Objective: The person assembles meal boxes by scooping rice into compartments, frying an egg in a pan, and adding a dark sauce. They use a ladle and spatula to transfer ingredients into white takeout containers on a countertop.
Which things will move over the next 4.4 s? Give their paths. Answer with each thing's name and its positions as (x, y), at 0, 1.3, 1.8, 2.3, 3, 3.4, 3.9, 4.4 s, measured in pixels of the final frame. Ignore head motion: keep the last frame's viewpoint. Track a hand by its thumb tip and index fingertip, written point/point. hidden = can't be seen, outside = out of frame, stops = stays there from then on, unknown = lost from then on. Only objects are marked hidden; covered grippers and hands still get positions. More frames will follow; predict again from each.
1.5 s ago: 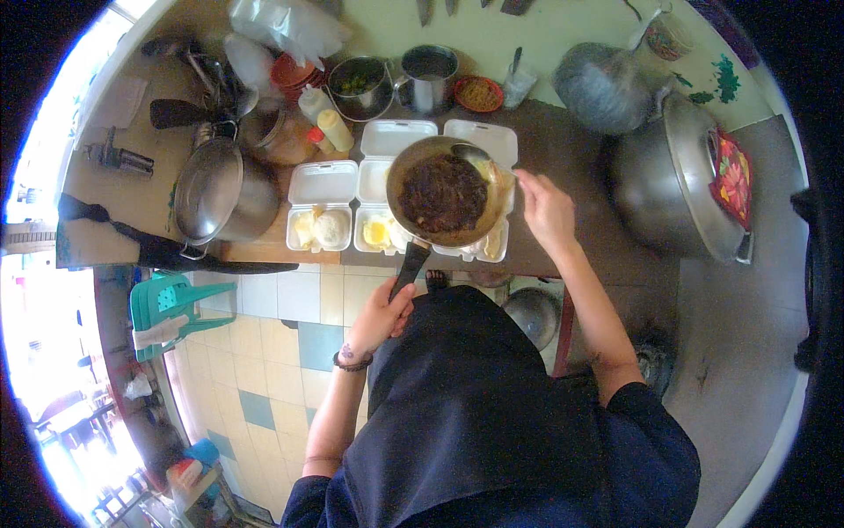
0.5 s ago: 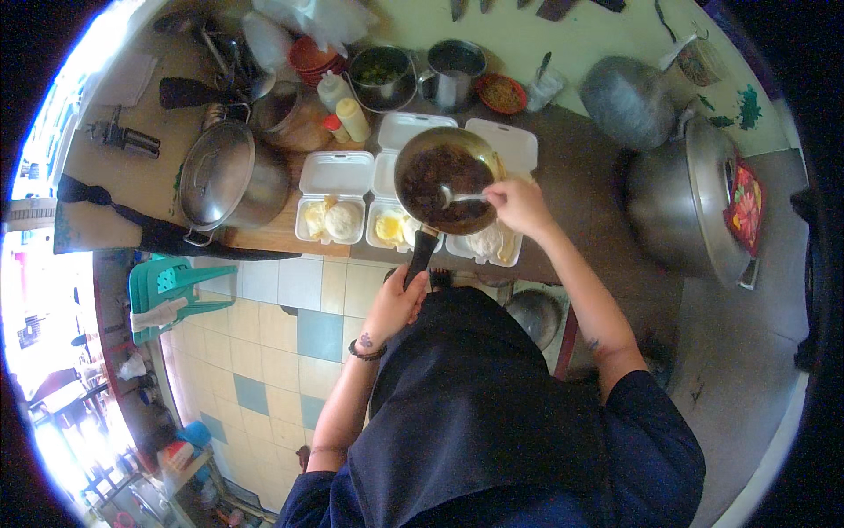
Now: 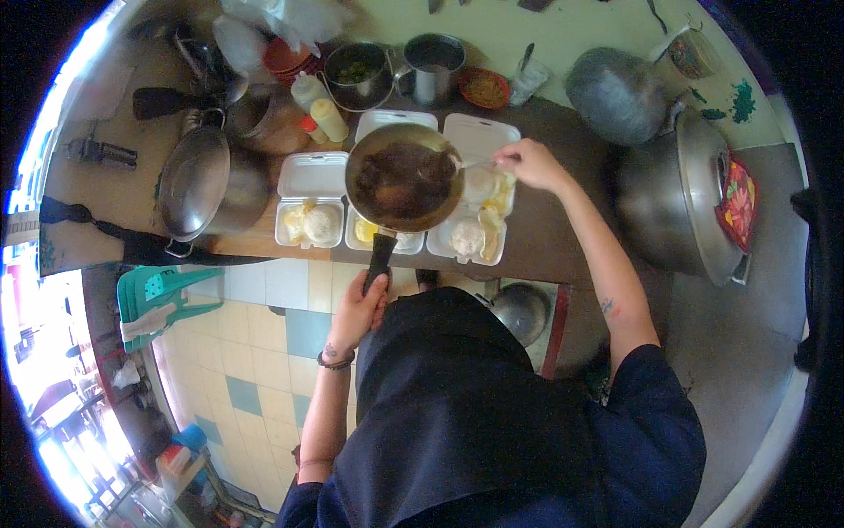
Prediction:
frying pan with black handle: (404, 180) (370, 185) (373, 181) (384, 176) (425, 172) (428, 166) (411, 165) (390, 165)
metal spoon: (464, 164) (471, 159) (479, 164) (494, 158) (456, 144) (450, 169) (485, 156) (494, 151)
left hand: (384, 276)/(384, 288) (360, 288)/(360, 298) (362, 284)/(362, 294) (368, 280)/(367, 290) (406, 267)/(403, 277) (406, 256)/(402, 270) (390, 256)/(391, 265) (374, 257)/(371, 269)
right hand: (499, 161)/(494, 158) (505, 153)/(489, 149) (520, 171)/(505, 161) (540, 171)/(524, 160) (488, 163)/(480, 150) (483, 175)/(473, 171) (517, 157)/(506, 151) (527, 148)/(515, 145)

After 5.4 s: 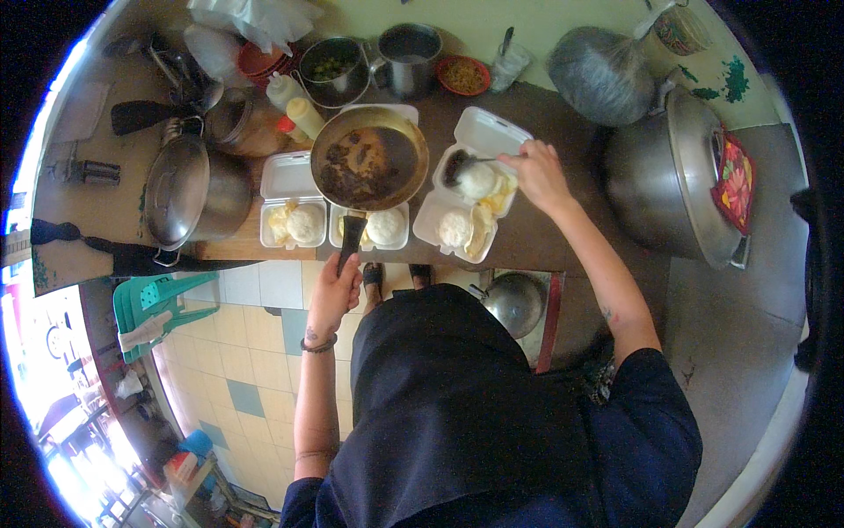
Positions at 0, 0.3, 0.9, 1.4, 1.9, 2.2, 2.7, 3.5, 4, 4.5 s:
frying pan with black handle: (369, 161) (376, 162) (389, 164) (399, 162) (387, 164) (360, 164) (362, 164) (400, 167) (412, 171) (400, 161)
metal spoon: (480, 160) (482, 159) (448, 141) (420, 190) (435, 177) (461, 193) (458, 201) (445, 145) (430, 190) (433, 173)
right hand: (518, 166)/(502, 158) (524, 166)/(507, 156) (497, 151)/(486, 142) (453, 192)/(446, 188) (471, 180)/(465, 176) (494, 188)/(488, 184) (485, 191)/(477, 187) (478, 159)/(474, 150) (464, 196)/(455, 192) (468, 182)/(462, 176)

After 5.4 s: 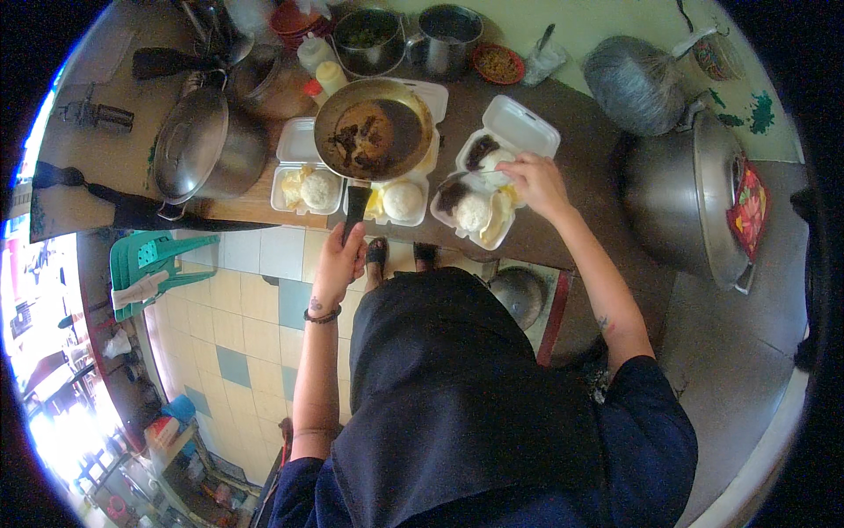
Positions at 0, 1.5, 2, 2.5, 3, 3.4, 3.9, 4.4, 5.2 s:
frying pan with black handle: (373, 132) (422, 142) (383, 131) (374, 133) (391, 134) (402, 136) (423, 137) (392, 137) hidden
metal spoon: (477, 181) (435, 162) (473, 175) (473, 177) (462, 130) (445, 163) (420, 155) (494, 143) (501, 132)
left hand: (362, 225)/(361, 236) (399, 230)/(398, 241) (368, 221)/(368, 231) (362, 223)/(361, 235) (372, 226)/(372, 237) (389, 223)/(387, 235) (408, 228)/(405, 239) (380, 225)/(378, 236) unknown
right hand: (510, 178)/(500, 174) (464, 168)/(460, 164) (512, 172)/(507, 168) (508, 172)/(498, 169) (508, 141)/(498, 134) (480, 171)/(471, 164) (450, 167)/(447, 164) (526, 150)/(521, 143) (532, 126)/(526, 123)

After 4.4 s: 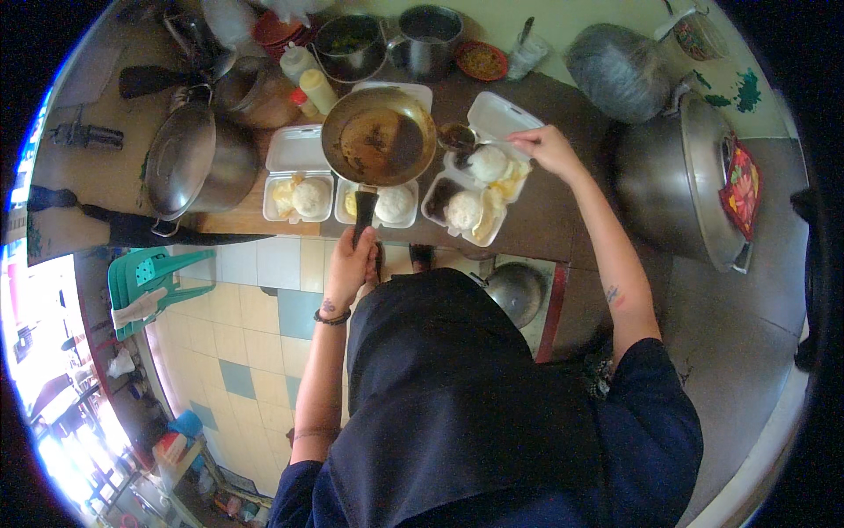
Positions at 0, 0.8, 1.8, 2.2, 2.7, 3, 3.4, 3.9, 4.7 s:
frying pan with black handle: (378, 140) hidden (386, 131) (401, 133) (406, 132) (408, 135) (413, 134) (365, 133) (396, 135)
metal spoon: (481, 140) (487, 128) (475, 102) (427, 134) (448, 126) (424, 168) (413, 159) (469, 172) (439, 97)
right hand: (514, 144)/(508, 138) (518, 121)/(512, 117) (518, 110)/(510, 104) (461, 141)/(453, 135) (487, 145)/(477, 133) (456, 184)/(452, 177) (446, 171)/(441, 168) (507, 178)/(501, 172) (475, 78)/(467, 75)

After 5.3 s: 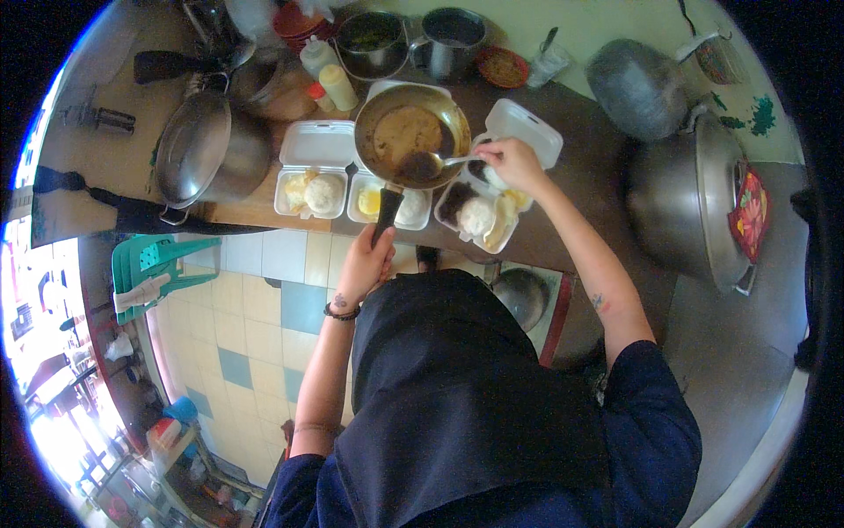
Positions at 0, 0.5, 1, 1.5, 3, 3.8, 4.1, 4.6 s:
frying pan with black handle: (411, 139) (408, 135) (397, 132) (395, 135) (410, 146) (384, 146) (394, 141) (424, 137)
metal spoon: (444, 162) (496, 147) (520, 152) (509, 173) (445, 169) (487, 197) (491, 144) (472, 128)
left hand: (392, 230)/(390, 242) (390, 224)/(388, 236) (380, 220)/(377, 235) (378, 225)/(377, 239) (388, 241)/(383, 255) (371, 238)/(371, 245) (376, 235)/(375, 242) (390, 226)/(385, 239)
right hand: (483, 155)/(478, 153) (532, 149)/(528, 143) (556, 159)/(551, 154) (544, 175)/(541, 171) (484, 160)/(479, 156) (521, 185)/(514, 178) (537, 148)/(531, 141) (512, 110)/(502, 106)

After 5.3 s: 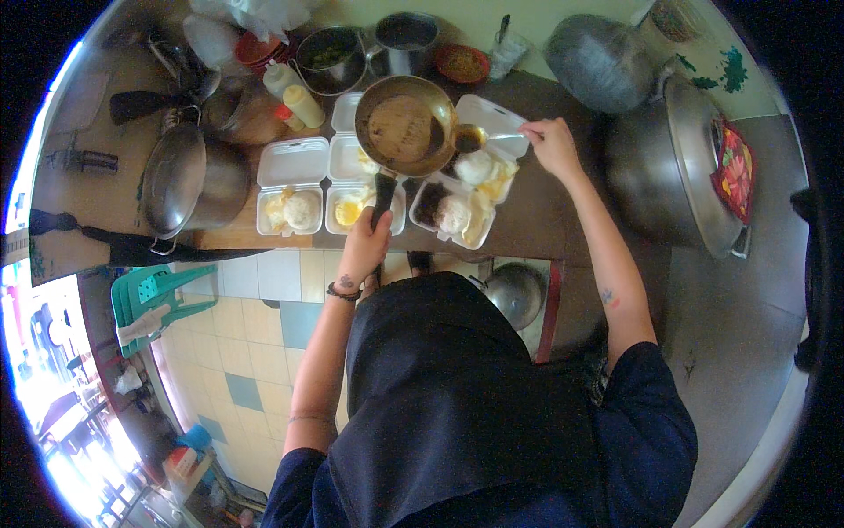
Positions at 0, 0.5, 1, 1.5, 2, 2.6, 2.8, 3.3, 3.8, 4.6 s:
frying pan with black handle: (405, 128) (411, 127) (405, 148) (416, 181) (404, 146) (436, 129) (441, 126) (547, 211) (627, 389) (631, 380)
metal spoon: (492, 136) (508, 142) (501, 163) (486, 184) (500, 158) (502, 145) (517, 150) (557, 268) (634, 447) (634, 447)
left hand: (391, 214)/(386, 225) (392, 212)/(385, 222) (382, 245)/(375, 249) (383, 275)/(372, 272) (379, 246)/(369, 247) (400, 221)/(385, 220) (400, 218)/(389, 215) (446, 248)/(436, 255) (566, 376)/(555, 373) (581, 368)/(567, 365)
right hand: (527, 133)/(522, 129) (539, 143)/(536, 139) (535, 163)/(531, 159) (521, 182)/(518, 179) (536, 164)/(531, 159) (533, 165)/(525, 148) (538, 172)/(534, 161) (519, 259)/(526, 253) (549, 444)/(555, 443) (545, 429)/(547, 423)

